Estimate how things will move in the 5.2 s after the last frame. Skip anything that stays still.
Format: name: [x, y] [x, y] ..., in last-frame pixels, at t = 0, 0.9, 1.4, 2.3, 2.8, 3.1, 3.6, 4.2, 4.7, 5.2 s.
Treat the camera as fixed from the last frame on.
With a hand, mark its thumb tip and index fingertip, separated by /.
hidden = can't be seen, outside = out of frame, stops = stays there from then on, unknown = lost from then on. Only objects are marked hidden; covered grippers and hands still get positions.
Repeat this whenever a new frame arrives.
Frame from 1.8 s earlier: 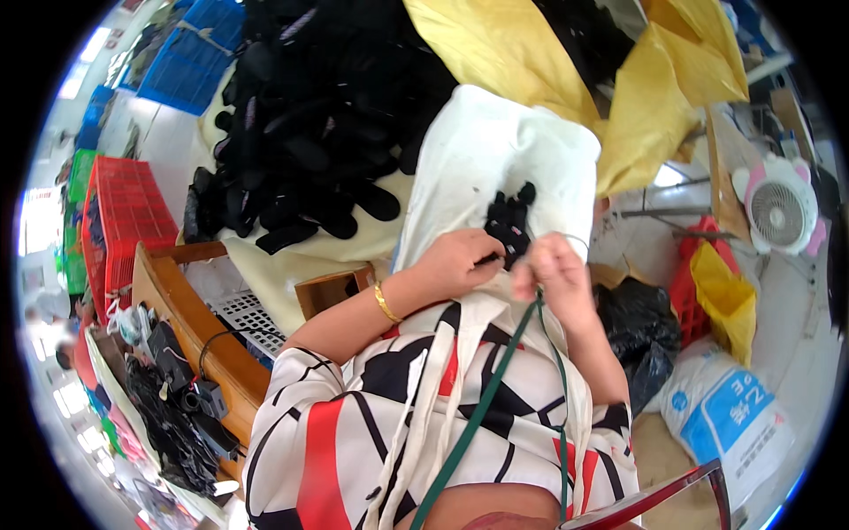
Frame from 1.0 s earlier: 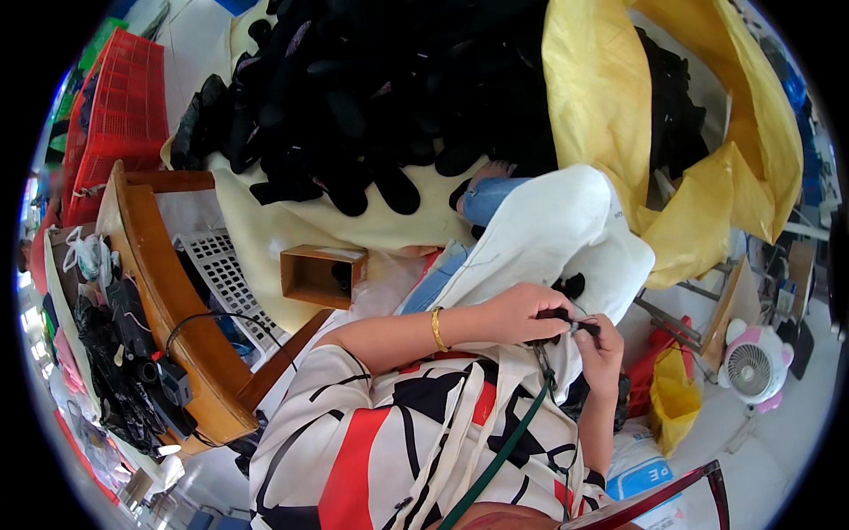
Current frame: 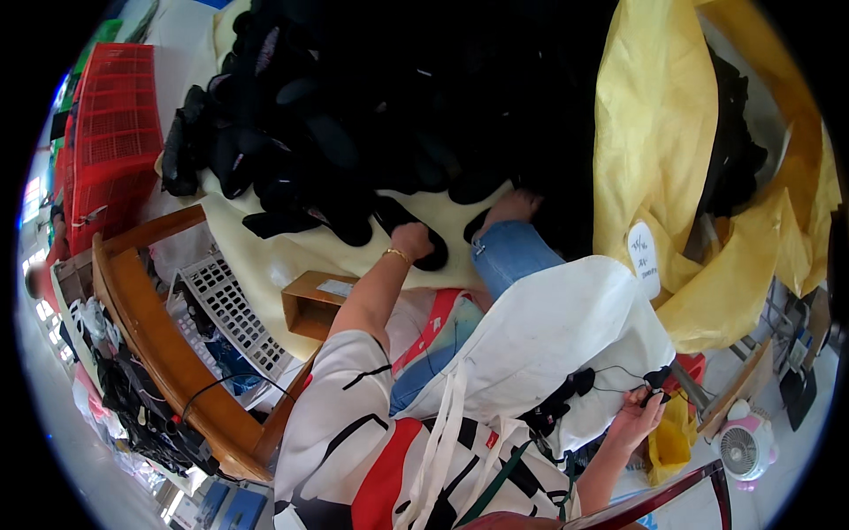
black cloth shoe: [409, 231] [509, 431] [526, 435] [529, 431] [528, 429] [525, 427] [487, 426] [581, 414] [575, 435] [572, 425]
small black bow with silver center: [655, 379] [529, 429] [518, 428] [520, 427] [517, 425] [526, 424] [539, 423] [553, 420] [547, 431] [534, 421]
sewing needle with black thread: [642, 392] [582, 413] [538, 424] [531, 421] [530, 419] [535, 419] [544, 419] [575, 441] [602, 429] [640, 455]
left hand: [427, 246]/[421, 241] [517, 444]/[517, 414] [531, 420]/[525, 409] [527, 422]/[523, 409] [525, 417]/[519, 411] [507, 424]/[518, 419] [531, 419]/[528, 418] [537, 432]/[542, 414] [555, 436]/[552, 425] [537, 427]/[547, 414]
right hand: [659, 397]/[655, 389] [519, 431]/[519, 418] [540, 435]/[540, 428] [532, 428]/[528, 423] [530, 430]/[530, 424] [530, 428]/[532, 423] [546, 422]/[548, 420] [590, 439]/[577, 437] [608, 430]/[599, 435] [638, 453]/[630, 456]

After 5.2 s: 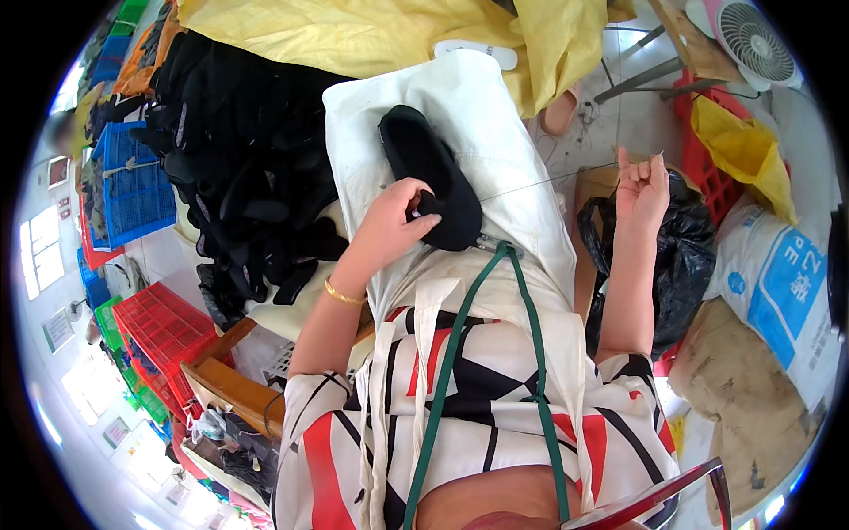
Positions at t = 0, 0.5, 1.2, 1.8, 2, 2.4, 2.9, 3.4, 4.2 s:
black cloth shoe: [430, 178] [433, 176] [428, 171] [427, 170] [428, 170] [427, 171] [425, 166] [417, 173] [405, 183]
small black bow with silver center: [419, 212] [429, 213] [433, 215] [433, 216] [433, 216] [443, 221] [446, 218] hidden hidden
sewing needle with black thread: [661, 154] [634, 156] [445, 217] [443, 217] [444, 217] [448, 219] [454, 215] hidden hidden
left hand: [434, 215]/[426, 197] [432, 213]/[433, 211] [420, 211]/[433, 212] [420, 211]/[432, 213] [420, 211]/[433, 212] [431, 215]/[435, 213] [445, 219]/[447, 217] [446, 216]/[450, 213] [424, 207]/[425, 198]
right hand: [657, 154]/[652, 166] [645, 160]/[644, 158] [459, 225]/[453, 221] [458, 225]/[452, 221] [458, 225]/[453, 221] [459, 226]/[455, 226] [459, 218]/[464, 225] [450, 202]/[454, 190] [389, 202]/[391, 198]

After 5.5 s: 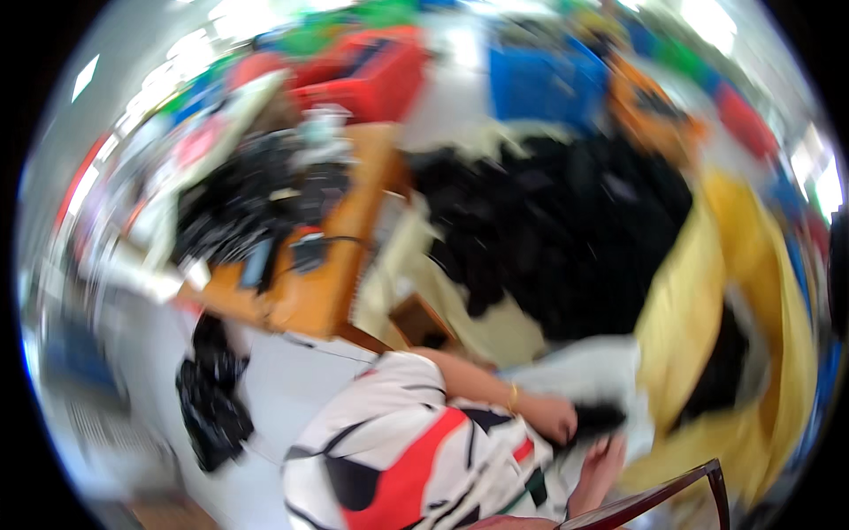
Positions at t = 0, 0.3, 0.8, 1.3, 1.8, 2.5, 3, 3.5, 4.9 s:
sewing needle with black thread: hidden outside outside [555, 450] [554, 450] [554, 437] [577, 428] [675, 528] [549, 444]
left hand: [561, 443]/[564, 439] [545, 450]/[554, 450] [541, 439]/[552, 443] [537, 440]/[550, 445] [540, 441]/[554, 443] [538, 442]/[553, 445] [538, 440]/[552, 445] [542, 441]/[554, 443] [538, 428]/[553, 436]
right hand: [620, 435]/[616, 437] outside outside [553, 459]/[555, 455] [552, 461]/[555, 454] [557, 446]/[561, 447] [576, 434]/[573, 437] [668, 525]/[665, 526] [540, 456]/[546, 458]

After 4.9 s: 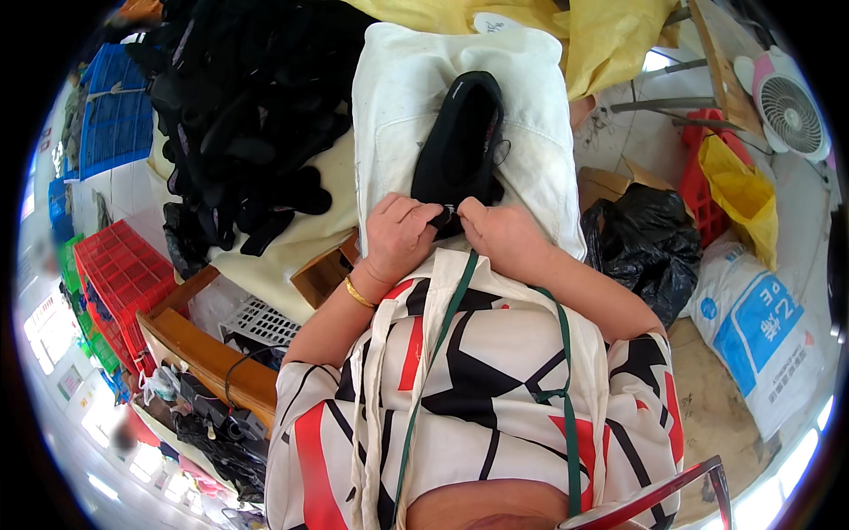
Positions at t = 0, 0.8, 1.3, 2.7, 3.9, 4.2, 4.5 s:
black cloth shoe: [459, 150] [462, 141] [453, 154] [461, 148] [461, 140] [408, 146] [440, 150]
small black bow with silver center: [448, 211] [453, 211] [455, 211] [448, 212] [452, 195] [385, 139] [412, 111]
sewing needle with black thread: [454, 209] [436, 177] [446, 137] [450, 181] [503, 125] [575, 145] [561, 137]
left hand: [421, 222]/[437, 209] [427, 224]/[447, 211] [431, 224]/[451, 213] [429, 215]/[444, 204] [425, 208]/[407, 203] [356, 108]/[370, 88] [394, 86]/[381, 76]
right hand: [468, 228]/[475, 218] [444, 190]/[449, 189] [454, 137]/[458, 140] [476, 208]/[476, 200] [501, 151]/[510, 155] [576, 152]/[588, 157] [564, 142]/[574, 146]

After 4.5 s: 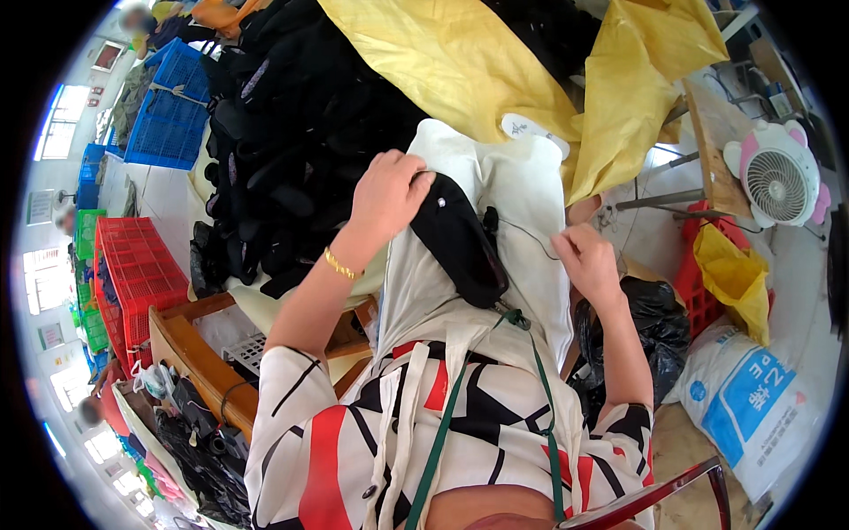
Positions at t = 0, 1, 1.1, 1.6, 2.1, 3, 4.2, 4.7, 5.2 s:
small black bow with silver center: [440, 203] [438, 225] [435, 226] [433, 217] [431, 229] hidden [431, 222] stops
sewing needle with black thread: [556, 236] [443, 199] [442, 198] [480, 182] [498, 200] [497, 214] [438, 225] stops
left hand: [430, 180]/[420, 169] [435, 235]/[426, 224] [435, 235]/[425, 226] [426, 211]/[426, 222] [422, 219]/[419, 227] [443, 205]/[421, 212] [425, 216]/[424, 224] [425, 215]/[425, 221] [427, 209]/[427, 216]
right hand: [558, 239]/[566, 243] [446, 225]/[449, 214] [443, 225]/[453, 217] [479, 175]/[483, 184] [516, 193]/[522, 216] [506, 224]/[501, 223] [450, 237]/[452, 231] [455, 239]/[455, 230] [448, 234]/[451, 227]

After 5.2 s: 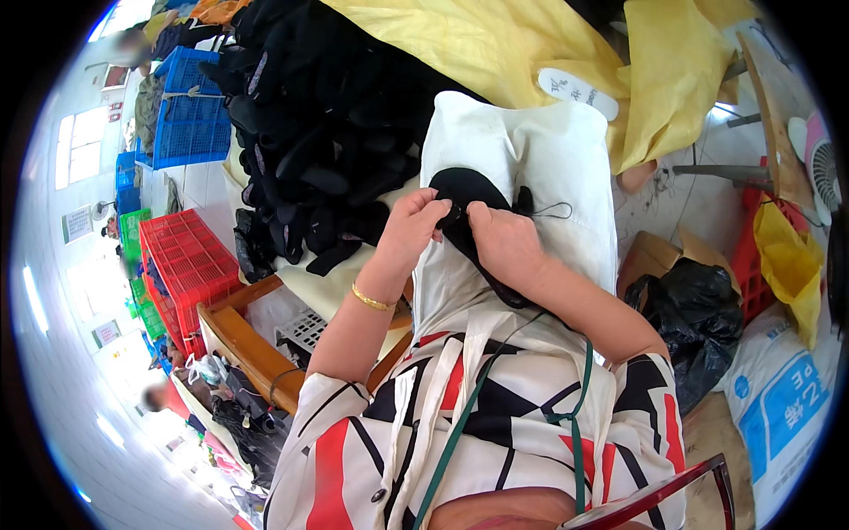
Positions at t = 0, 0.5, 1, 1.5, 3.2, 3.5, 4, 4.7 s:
black cloth shoe: [475, 236] [487, 245] [499, 234] [488, 216] [467, 264] [471, 286] [487, 300] [488, 301]
small black bow with silver center: [455, 212] hidden hidden hidden hidden hidden [500, 264] [508, 274]
sewing needle with black thread: [466, 212] hidden hidden hidden hidden hidden [580, 270] [603, 307]
left hand: [449, 200]/[451, 207] [466, 200]/[467, 203] [469, 196]/[465, 199] [467, 190]/[460, 191] [492, 205]/[481, 197] [501, 243]/[508, 235] [501, 263]/[514, 242] [505, 266]/[501, 269]
right hand: [476, 225]/[479, 218] [467, 195]/[468, 191] [477, 153]/[481, 167] [570, 112]/[573, 118] [508, 213]/[510, 237] [518, 273]/[514, 293] [563, 280]/[567, 278] [600, 315]/[596, 309]

